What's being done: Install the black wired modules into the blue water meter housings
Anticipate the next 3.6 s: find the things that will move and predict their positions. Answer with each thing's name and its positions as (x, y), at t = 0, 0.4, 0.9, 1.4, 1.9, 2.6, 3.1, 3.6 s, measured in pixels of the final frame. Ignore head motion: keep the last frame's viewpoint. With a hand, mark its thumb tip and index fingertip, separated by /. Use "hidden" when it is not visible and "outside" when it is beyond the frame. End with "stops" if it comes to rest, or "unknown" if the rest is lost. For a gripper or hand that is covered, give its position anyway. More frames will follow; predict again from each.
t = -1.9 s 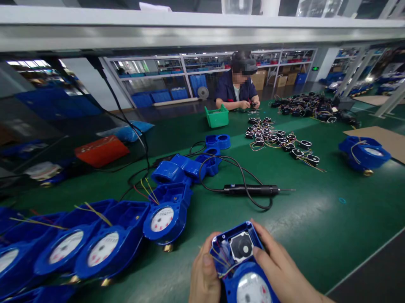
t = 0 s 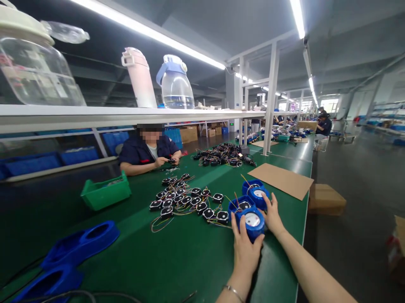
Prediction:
blue water meter housing: (248, 219) (237, 190) (232, 180) hidden hidden (235, 195) stops
blue water meter housing: (257, 194) (249, 180) hidden hidden hidden (246, 189) stops
left hand: (257, 235)/(244, 215) (246, 195)/(235, 186) (247, 186)/(230, 178) unknown
right hand: (260, 206)/(264, 195) (253, 186)/(254, 178) unknown

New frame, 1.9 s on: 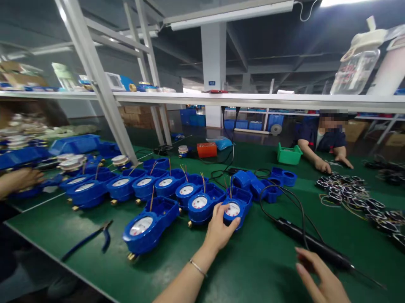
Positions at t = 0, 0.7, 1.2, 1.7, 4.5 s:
blue water meter housing: (235, 207) outside outside hidden (320, 278)
blue water meter housing: (205, 203) (205, 203) (205, 203) (217, 220) (270, 256)
left hand: (236, 220)/(230, 208) outside (225, 245)/(223, 227) (218, 242)/(212, 228) (268, 252)/(271, 237)

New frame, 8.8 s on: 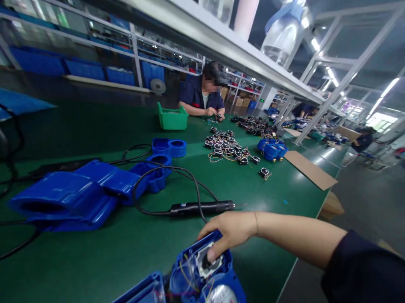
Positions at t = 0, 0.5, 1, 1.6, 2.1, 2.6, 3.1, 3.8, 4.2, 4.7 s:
black wired module: (209, 261) (218, 285) stops
black wired module: (264, 172) (274, 179) (243, 219) hidden outside outside outside outside outside outside
right hand: (210, 257)/(202, 238) (283, 200)/(279, 191) unknown

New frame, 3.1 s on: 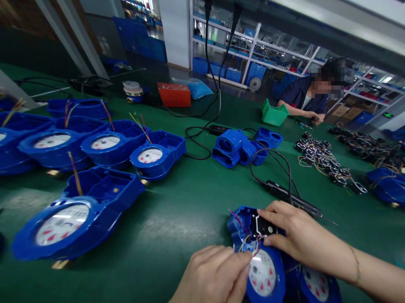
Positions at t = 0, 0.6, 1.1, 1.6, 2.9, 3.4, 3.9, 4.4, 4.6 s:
blue water meter housing: (79, 217) (79, 217) (79, 217) (78, 232) (211, 237) (210, 235) (206, 236) stops
black wired module: (265, 226) (260, 228) (260, 235) stops
black wired module: hidden hidden hidden hidden hidden hidden (346, 181) outside (307, 302)
left hand: (245, 270)/(254, 261) (245, 266)/(228, 243) (252, 284)/(235, 249) (64, 248)/(38, 225) (217, 281)/(184, 242) (217, 281)/(185, 240) (195, 256)/(179, 230) unknown
right hand: (269, 238)/(257, 217) (258, 237)/(248, 209) (260, 241)/(252, 225) (266, 220)/(253, 202) unknown

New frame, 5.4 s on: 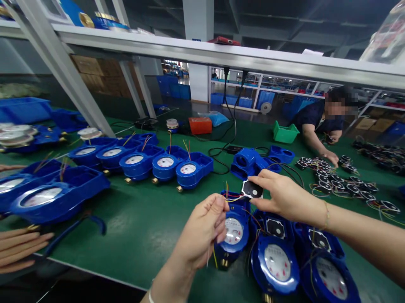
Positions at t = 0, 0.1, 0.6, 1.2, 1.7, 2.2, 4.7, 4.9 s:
black wired module: (252, 189) (246, 184) (231, 198) (232, 198) (231, 199) (231, 202) (250, 193) (250, 193)
black electric screwdriver: (306, 208) (306, 208) (306, 208) (306, 208) (306, 208) (306, 208) (307, 196) hidden
left hand: (223, 197)/(227, 213) (222, 201)/(225, 214) (221, 225)/(222, 237) (216, 224)/(220, 229) (217, 233)/(223, 231) (217, 234)/(223, 229) (372, 293)/(334, 237) (342, 270)/(327, 235)
right hand: (253, 198)/(247, 181) (248, 195)/(243, 180) (238, 210)/(233, 199) (238, 210)/(233, 199) (239, 209)/(233, 199) (241, 211)/(236, 202) (308, 195)/(305, 191) unknown

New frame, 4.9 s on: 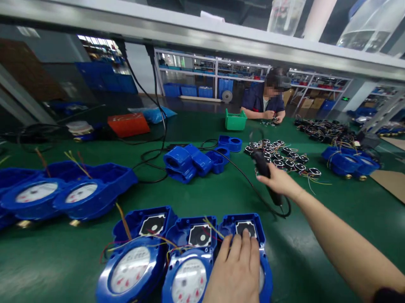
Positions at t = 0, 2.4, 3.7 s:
left hand: (266, 280)/(256, 241) (273, 280)/(271, 258) (273, 280)/(270, 258)

